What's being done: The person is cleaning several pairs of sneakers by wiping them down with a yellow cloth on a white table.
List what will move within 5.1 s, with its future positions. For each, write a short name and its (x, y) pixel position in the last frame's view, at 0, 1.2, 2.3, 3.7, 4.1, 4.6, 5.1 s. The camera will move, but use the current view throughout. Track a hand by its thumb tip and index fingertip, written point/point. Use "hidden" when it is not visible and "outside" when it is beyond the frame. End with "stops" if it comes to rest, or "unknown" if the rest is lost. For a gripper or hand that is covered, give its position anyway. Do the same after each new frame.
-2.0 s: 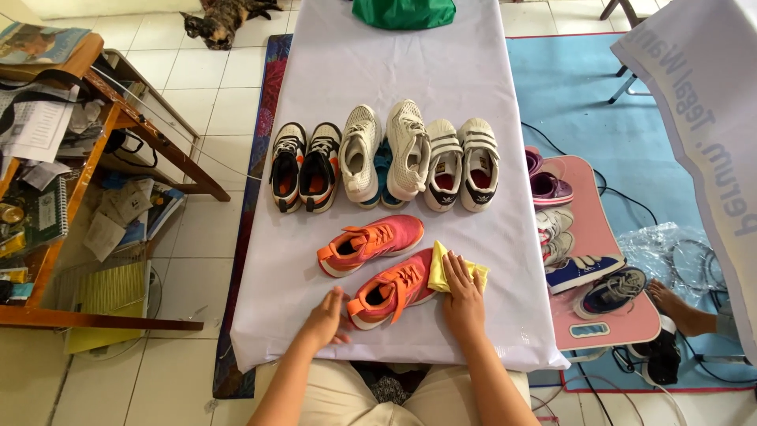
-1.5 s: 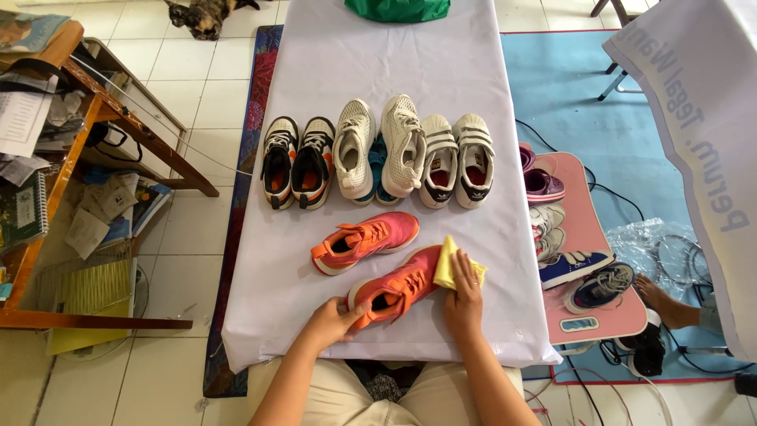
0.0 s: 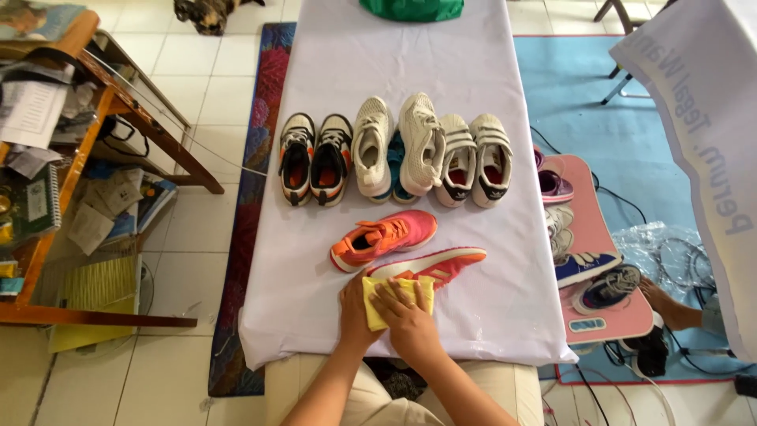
yellow cloth: (397, 301) (405, 288) (446, 283) (411, 293) (452, 271) (401, 293) (460, 261)
right hand: (398, 317)/(371, 297) (398, 307)/(379, 282) (444, 310)/(442, 276) (409, 309)/(384, 293) (448, 295)/(432, 265) (402, 309)/(376, 298) (465, 283)/(440, 256)

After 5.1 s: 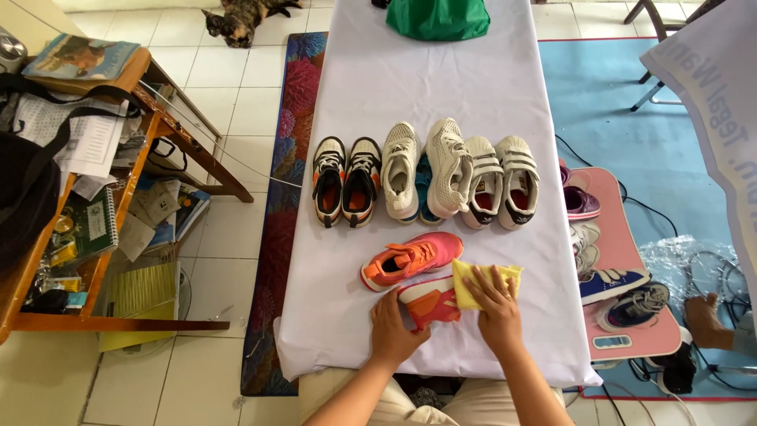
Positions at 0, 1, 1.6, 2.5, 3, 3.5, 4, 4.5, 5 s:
pink and orange sneaker: (450, 297) (453, 297) (441, 309) (434, 305) (430, 307) (431, 303) stops
yellow cloth: (485, 285) (465, 300) (515, 307) (515, 305) (469, 270) (464, 311) (480, 295) (454, 319) (479, 289)
left hand: (429, 327)/(398, 288) (428, 332)/(403, 286) (415, 323)/(387, 321) (413, 323)/(399, 297) (414, 319)/(405, 299) (410, 310)/(404, 303) (405, 298)/(399, 299) (404, 292)/(398, 291) (405, 291)/(400, 292)
right hand: (490, 305)/(466, 281) (469, 319)/(443, 302) (510, 332)/(506, 297) (509, 326)/(512, 294) (475, 284)/(469, 267) (465, 335)/(447, 304) (490, 320)/(483, 288) (459, 341)/(432, 314) (492, 310)/(479, 282)

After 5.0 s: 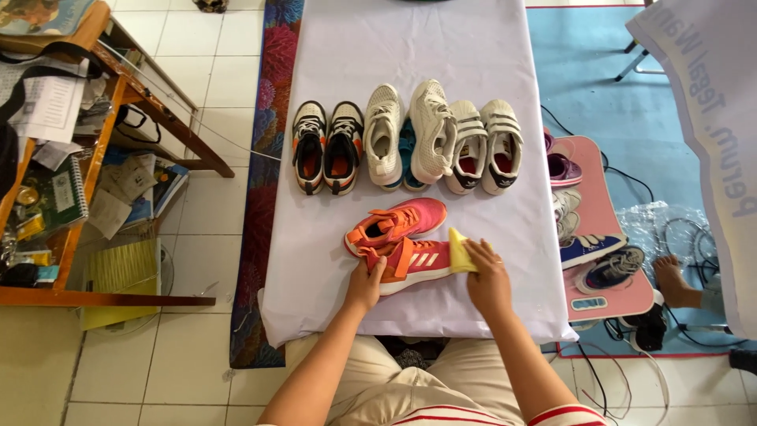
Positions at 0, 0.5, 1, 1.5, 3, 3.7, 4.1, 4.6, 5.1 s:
pink and orange sneaker: (414, 262) (416, 261) (417, 262) (407, 270) (450, 281) (432, 296) (416, 287) (423, 290) (423, 291)
yellow cloth: (462, 252) (403, 296) (467, 296) (479, 290) (493, 287) (487, 287) (493, 287) stops
left hand: (389, 253)/(384, 256) (383, 257)/(386, 253) (384, 256)/(387, 249) (387, 280)/(382, 265) (453, 335)/(463, 284) (458, 344)/(449, 322) (476, 292)/(451, 274) (448, 312)/(446, 266) (401, 323)/(397, 274)
right hand: (475, 272)/(462, 245) (410, 325)/(384, 291) (465, 318)/(451, 286) (475, 314)/(463, 281) (473, 303)/(471, 279) (482, 316)/(475, 279) (491, 315)/(493, 279) (500, 317)/(505, 283) (500, 319)/(502, 282)

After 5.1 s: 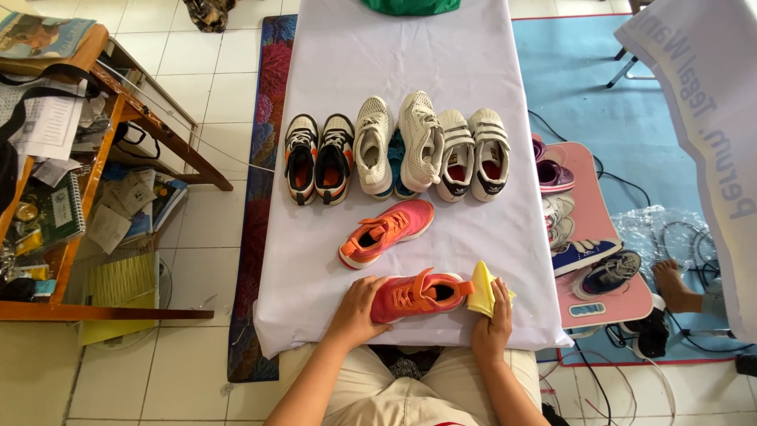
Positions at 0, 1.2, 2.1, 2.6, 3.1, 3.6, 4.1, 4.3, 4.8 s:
pink and orange sneaker: (414, 296) (418, 278) stops
yellow cloth: (486, 290) (413, 277) (450, 290) (453, 292) (422, 290) (458, 290) (465, 281) (421, 297) (454, 283)
left hand: (393, 329)/(387, 279) (388, 295)/(375, 286) (399, 305)/(381, 285) (397, 299)/(375, 278) (395, 300)/(372, 277) (396, 300)/(374, 277) (401, 306)/(376, 281) (398, 307)/(373, 281) (398, 299)/(375, 276)
right hand: (491, 322)/(492, 285) (412, 298)/(392, 281) (467, 307)/(444, 287) (464, 315)/(444, 292) (427, 310)/(405, 290) (476, 310)/(454, 290) (469, 306)/(457, 277) (419, 320)/(397, 298) (466, 300)/(449, 282)

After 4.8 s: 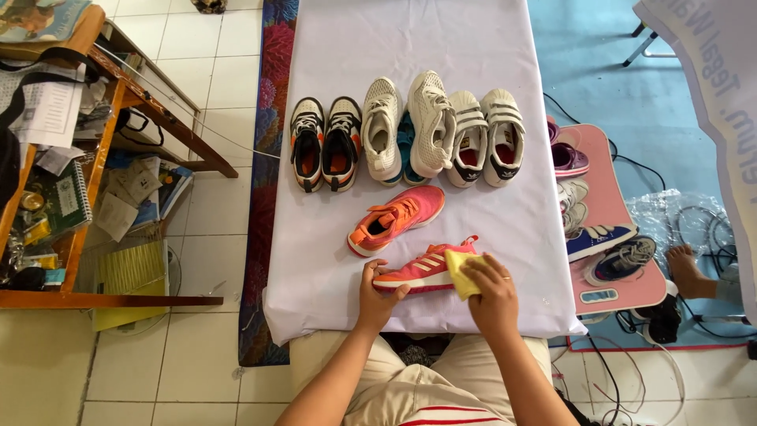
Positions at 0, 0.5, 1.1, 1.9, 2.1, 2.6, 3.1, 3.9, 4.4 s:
pink and orange sneaker: (429, 271) (434, 272) (433, 270) (431, 270) (436, 271) (433, 289) (441, 295) (420, 285) (424, 281)
yellow cloth: (466, 272) (505, 263) (421, 282) (438, 285) (417, 302) (470, 275) (477, 292) (498, 278) (485, 274)
left hand: (408, 289)/(385, 265) (409, 295)/(386, 269) (411, 297)/(389, 271) (405, 295)/(391, 286) (406, 303)/(393, 287) (411, 320)/(399, 289) (424, 333)/(417, 287) (390, 290)/(364, 273) (391, 285)/(378, 270)
right hand: (478, 290)/(461, 271) (511, 281)/(508, 261) (426, 303)/(398, 284) (439, 310)/(414, 284) (433, 322)/(404, 298) (477, 301)/(466, 267) (483, 309)/(473, 287) (501, 297)/(503, 272) (486, 294)/(486, 270)

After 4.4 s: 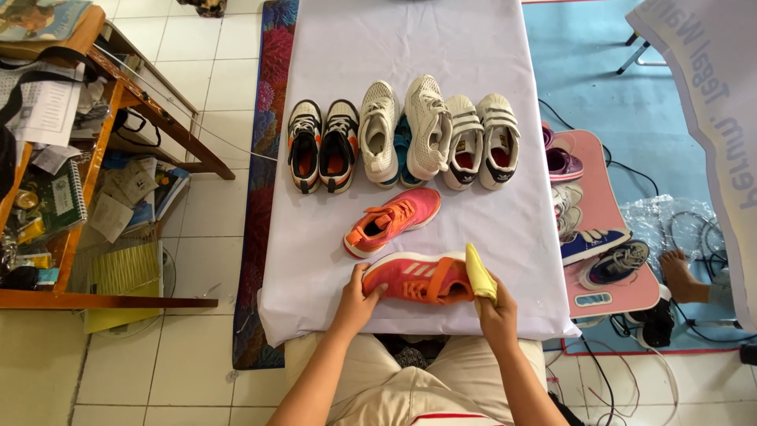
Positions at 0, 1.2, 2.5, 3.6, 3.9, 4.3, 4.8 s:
pink and orange sneaker: (419, 279) (433, 283) (435, 286) (438, 284) (437, 281) (433, 279) (454, 269)
yellow cloth: (479, 273) (427, 290) (480, 279) (497, 283) stops
left hand: (386, 283)/(374, 269) (387, 302)/(396, 277) (394, 298)/(395, 276) (393, 296)/(395, 275) (386, 297)/(383, 279) (396, 253)/(394, 238) (433, 236)/(428, 213)
right hand: (480, 293)/(480, 270) (437, 314)/(407, 287) (492, 302)/(471, 275) (502, 308)/(493, 279) (502, 308)/(492, 277) (504, 307)/(497, 277) (509, 304)/(510, 276)

